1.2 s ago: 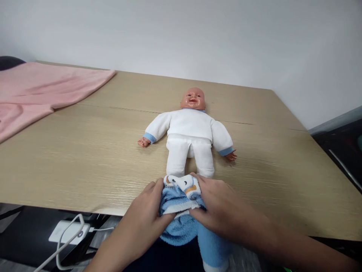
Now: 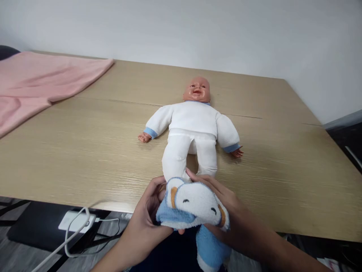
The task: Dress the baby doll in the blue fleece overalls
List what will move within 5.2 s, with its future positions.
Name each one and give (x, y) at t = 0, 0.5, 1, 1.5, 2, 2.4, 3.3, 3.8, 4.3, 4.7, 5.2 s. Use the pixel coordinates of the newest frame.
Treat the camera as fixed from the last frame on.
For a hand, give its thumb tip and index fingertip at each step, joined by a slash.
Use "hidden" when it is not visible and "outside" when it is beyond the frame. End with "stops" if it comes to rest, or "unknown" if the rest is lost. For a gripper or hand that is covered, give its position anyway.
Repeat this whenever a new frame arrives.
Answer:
blue fleece overalls: (192, 212) (194, 193) (190, 183) (195, 182) (209, 187) (210, 187) (206, 185) (211, 183) (215, 180) (209, 178) (214, 177)
left hand: (184, 221)/(173, 182) (171, 191)/(174, 185) (165, 183)/(160, 171) (161, 179)/(165, 159) (219, 185)/(216, 174) (215, 174)/(224, 166) (224, 157)/(233, 164) (191, 184)/(194, 177) (213, 168)/(216, 168) (203, 169)/(203, 170) (239, 179)/(236, 179)
right hand: (200, 207)/(187, 172) (197, 187)/(196, 185) (204, 195)/(192, 167) (217, 183)/(210, 163) (231, 163)/(228, 171) (227, 195)/(217, 187) (228, 200)/(198, 171) (235, 188)/(220, 189) (232, 207)/(212, 203) (231, 197)/(214, 189) (227, 176)/(229, 166)

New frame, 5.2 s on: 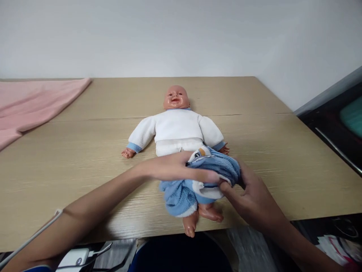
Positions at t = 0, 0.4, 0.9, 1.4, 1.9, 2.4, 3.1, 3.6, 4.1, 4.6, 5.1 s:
blue fleece overalls: (201, 181) (207, 185) (211, 203) (211, 205) (204, 199) (203, 191) (193, 192) (184, 185) (182, 172) (181, 160) (181, 158)
left hand: (220, 180)/(221, 179) (202, 184)/(201, 178) (195, 194)/(200, 179) (198, 196)/(206, 177) (201, 195)/(209, 175) (201, 194)/(201, 186) (194, 187)/(185, 169) (161, 182)/(161, 173) (159, 149)/(157, 151) (160, 137)/(158, 140) (158, 137)/(156, 137)
right hand: (213, 177)/(215, 167) (220, 189)/(218, 181) (217, 215)/(214, 211) (221, 214)/(218, 195) (208, 214)/(213, 191) (215, 193)/(216, 185) (215, 177)/(215, 175) (205, 165)/(207, 164) (196, 142)/(198, 144) (198, 128)/(198, 128) (196, 136)/(200, 141)

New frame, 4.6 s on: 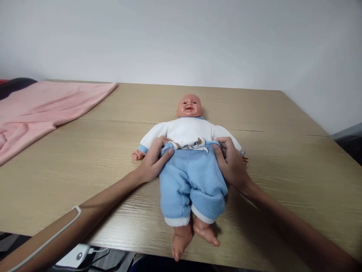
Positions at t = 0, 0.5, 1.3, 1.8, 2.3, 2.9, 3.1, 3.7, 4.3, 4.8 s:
blue fleece overalls: (192, 175) (192, 172) (194, 172) (195, 173) (196, 175) (197, 167) (196, 168) (196, 175) stops
left hand: (173, 148)/(170, 151) (171, 147)/(168, 146) (174, 141)/(179, 140) (168, 139)/(169, 142) (168, 161)/(174, 153) (172, 139)/(172, 142) (172, 141)/(170, 144) (171, 142)/(169, 146) (173, 132)/(169, 137) (169, 133)/(167, 136)
right hand: (213, 144)/(214, 143) (211, 152)/(214, 156) (215, 144)/(209, 141) (223, 142)/(217, 145) (218, 162)/(220, 157) (222, 143)/(214, 143) (223, 148)/(219, 147) (224, 156)/(222, 152) (217, 140)/(215, 144) (212, 137)/(213, 128)

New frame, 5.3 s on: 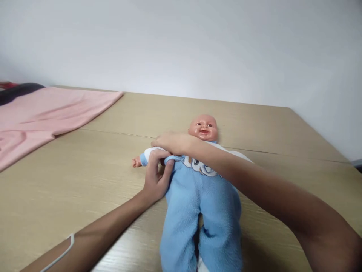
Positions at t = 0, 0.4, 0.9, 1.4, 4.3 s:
left hand: (171, 159)/(172, 159) (171, 174)/(174, 169) (161, 166)/(163, 163) (167, 145)/(165, 148) (189, 142)/(187, 142)
right hand: (164, 150)/(160, 150) (183, 146)/(169, 137) (186, 148)/(170, 146) (183, 144)/(178, 145) (196, 147)/(203, 143)

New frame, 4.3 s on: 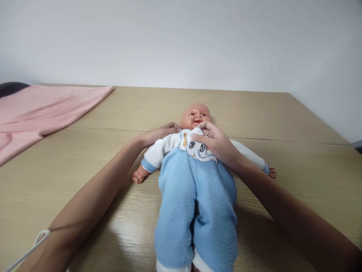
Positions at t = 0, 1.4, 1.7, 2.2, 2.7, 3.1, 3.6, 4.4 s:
left hand: (182, 133)/(181, 134) (172, 146)/(168, 135) (173, 140)/(162, 134) (229, 152)/(223, 143) (236, 155)/(231, 152) (242, 163)/(240, 157) (243, 167)/(239, 161) (236, 148)/(227, 147)
right hand: (188, 137)/(196, 132) (208, 135)/(219, 149) (238, 150)/(239, 146) (255, 175)/(252, 160) (256, 169)/(267, 156) (247, 155)/(258, 138) (227, 163)/(236, 156) (242, 151)/(238, 155)

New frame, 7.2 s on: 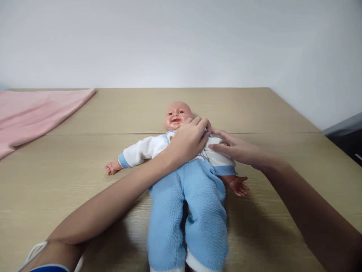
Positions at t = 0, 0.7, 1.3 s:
left hand: (207, 131)/(208, 131) (197, 134)/(204, 133) (202, 131)/(204, 132)
right hand: (207, 144)/(205, 133) (240, 169)/(236, 166) (228, 169)/(217, 141)

